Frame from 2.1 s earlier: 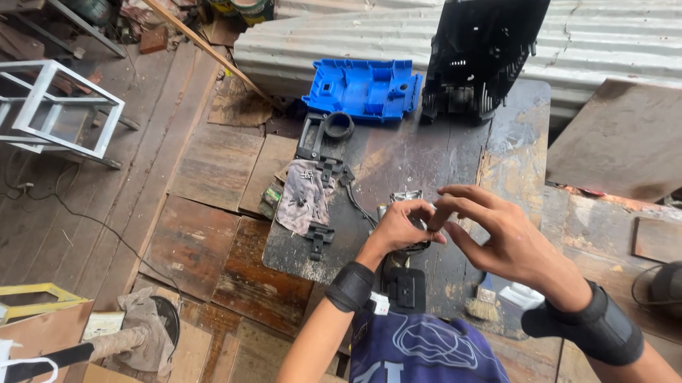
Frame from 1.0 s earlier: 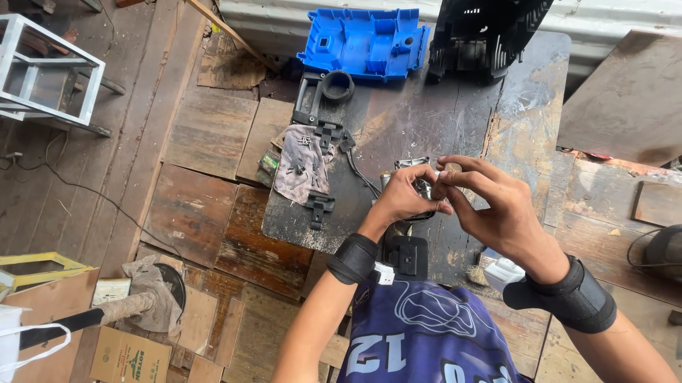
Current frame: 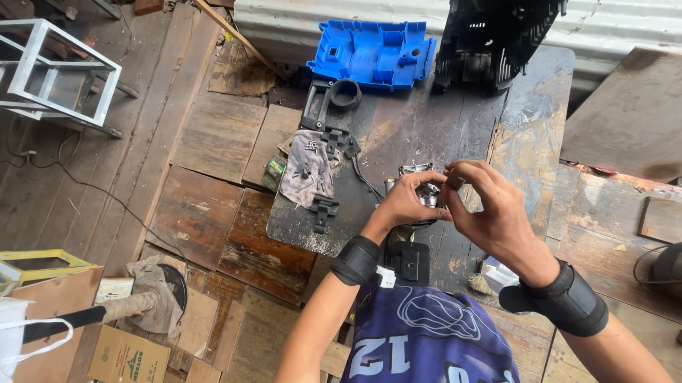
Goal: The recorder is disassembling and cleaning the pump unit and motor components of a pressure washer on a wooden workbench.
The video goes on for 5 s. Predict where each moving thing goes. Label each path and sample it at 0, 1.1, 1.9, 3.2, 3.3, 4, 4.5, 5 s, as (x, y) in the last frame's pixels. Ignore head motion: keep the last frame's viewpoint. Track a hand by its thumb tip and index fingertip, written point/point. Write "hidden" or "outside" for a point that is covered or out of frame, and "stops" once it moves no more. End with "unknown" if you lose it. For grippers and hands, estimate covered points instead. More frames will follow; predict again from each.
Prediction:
long wooden-handled screwdriver: (450, 187) (438, 207) (461, 194) (466, 181) (468, 179) (468, 182) (469, 187) (465, 189)
silver pump and motor unit: (423, 190) (413, 212) (438, 197) (426, 189) (426, 188) (431, 189) stops
left hand: (449, 215)/(448, 188) (432, 233)/(438, 211) (453, 213)/(466, 196) (453, 218)/(453, 196) (454, 217)/(454, 195) (453, 209)/(459, 195) (460, 219)/(465, 188) (455, 215)/(461, 197)
right hand: (449, 189)/(452, 167) (430, 212)/(448, 183) (458, 192)/(471, 178) (456, 188)/(467, 171) (456, 185)/(472, 170) (482, 186)/(479, 161) (463, 199)/(484, 178) (467, 200)/(466, 173)

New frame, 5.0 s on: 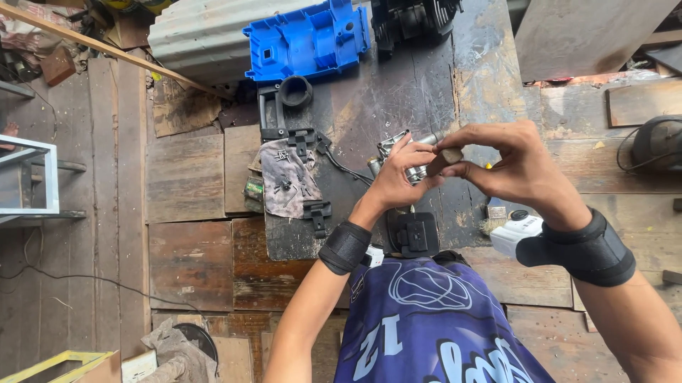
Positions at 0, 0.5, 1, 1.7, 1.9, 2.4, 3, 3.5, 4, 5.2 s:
long wooden-handled screwdriver: (443, 161) (444, 168) (443, 162) (451, 159) (453, 168) (454, 171) (459, 176) (455, 168) (451, 165) (454, 161)
left hand: (440, 184)/(440, 163) (438, 183)/(449, 166) (445, 183)/(447, 164) (449, 180)/(449, 165) (447, 187)/(455, 165) (441, 185)/(452, 172) (452, 194)/(457, 177) (451, 188)/(454, 172) (453, 194)/(448, 164) (454, 191)/(452, 162)
right hand: (449, 171)/(439, 144) (443, 191)/(425, 157) (450, 174)/(434, 144) (446, 168)/(453, 135) (462, 182)/(450, 143) (460, 185)/(449, 149) (452, 194)/(440, 160) (448, 184)/(455, 150) (452, 176)/(449, 150) (443, 170)/(445, 144)

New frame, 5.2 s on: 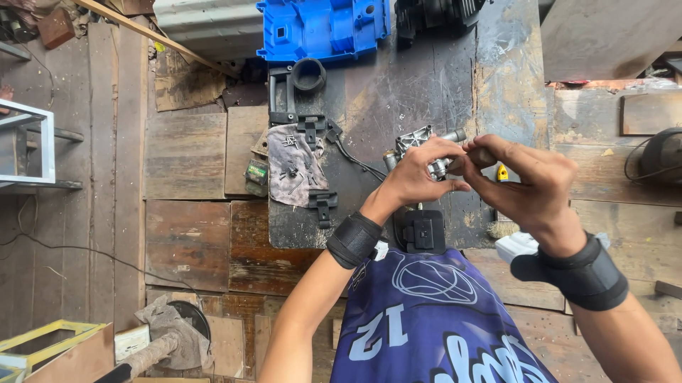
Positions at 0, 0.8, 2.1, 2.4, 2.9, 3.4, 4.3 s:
long wooden-handled screwdriver: (474, 160) (461, 161) (462, 158) (442, 164) (475, 175) (452, 174) (436, 175)
left hand: (464, 188)/(466, 158) (459, 185)/(465, 164) (456, 199)/(464, 147) (429, 148)/(433, 114) (435, 148)/(441, 124) (438, 152)/(443, 128) (433, 154)/(441, 131)
right hand: (461, 168)/(467, 141) (463, 164)/(474, 133) (460, 163)/(471, 131) (467, 170)/(445, 147) (522, 189)/(495, 164) (464, 170)/(496, 180) (440, 177)/(475, 185)

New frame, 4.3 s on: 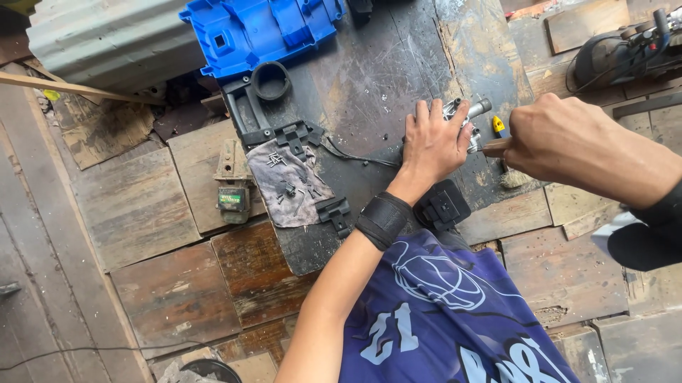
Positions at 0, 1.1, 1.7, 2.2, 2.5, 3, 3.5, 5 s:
long wooden-handled screwdriver: (496, 148) (495, 142) (490, 149) (501, 146) (493, 148) (503, 151) (497, 148) (511, 150)
right hand: (502, 149)/(545, 147) (531, 155)/(530, 133) (499, 151)/(540, 153) (529, 159)/(531, 124) (493, 150)/(545, 141) (539, 158)/(553, 129) (525, 155)/(532, 125) (554, 150)/(578, 142)

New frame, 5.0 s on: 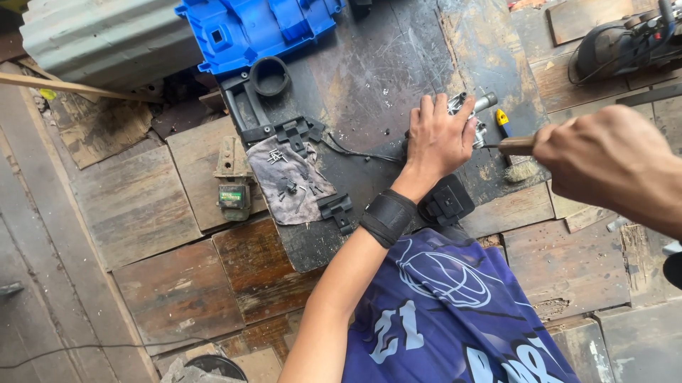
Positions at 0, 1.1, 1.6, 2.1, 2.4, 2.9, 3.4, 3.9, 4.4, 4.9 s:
long wooden-handled screwdriver: (516, 146) (499, 146) (542, 137) (581, 107) (539, 57) (487, 74) (477, 60) (494, 59) (494, 68) (479, 86)
silver pump and motor unit: (469, 119) (471, 123) (467, 119) (467, 124) (475, 119) (483, 120) stops
left hand: (472, 121)/(472, 97) (467, 124)/(475, 98) (465, 124)/(468, 95) (474, 120)/(464, 77) (479, 114)/(459, 86) (453, 141)/(434, 110) (346, 201)/(340, 195) (332, 202)/(336, 191) (331, 197)/(335, 192) (383, 179)/(378, 174)
right hand: (560, 146)/(585, 138) (520, 142)/(533, 130) (592, 139)/(630, 134) (603, 132)/(635, 139) (569, 94)/(589, 89) (515, 97)/(514, 80) (502, 96)/(502, 87) (507, 98)/(510, 99) (508, 106)/(517, 101) (499, 120)/(506, 102)

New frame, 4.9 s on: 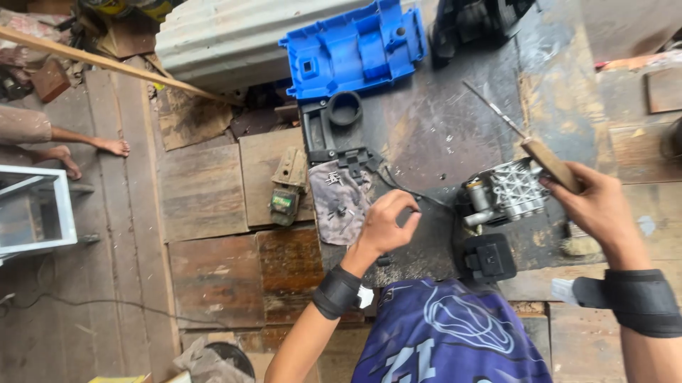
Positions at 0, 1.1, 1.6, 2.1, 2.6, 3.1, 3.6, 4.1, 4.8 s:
long wooden-handled screwdriver: (531, 146) (652, 228) (612, 224) (612, 227) (611, 227) (617, 229) (618, 246) (571, 236) (555, 229)
silver pump and motor unit: (511, 191) (503, 181) (504, 177) (503, 178) (502, 176) (504, 178) (504, 171) (523, 171) (523, 173)
left hand: (416, 214)/(413, 208) (499, 203)/(497, 195) (510, 202)/(508, 195) (508, 205)/(509, 196) (508, 207)/(510, 197) (506, 207)/(510, 199) (483, 189)/(508, 171) (501, 189)/(520, 179) (501, 190)/(518, 181)
right hand: (545, 183)/(557, 166) (681, 250)/outside outside (681, 263)/outside (680, 259)/outside outside outside (613, 266)/(634, 248) (593, 255)/(613, 239)

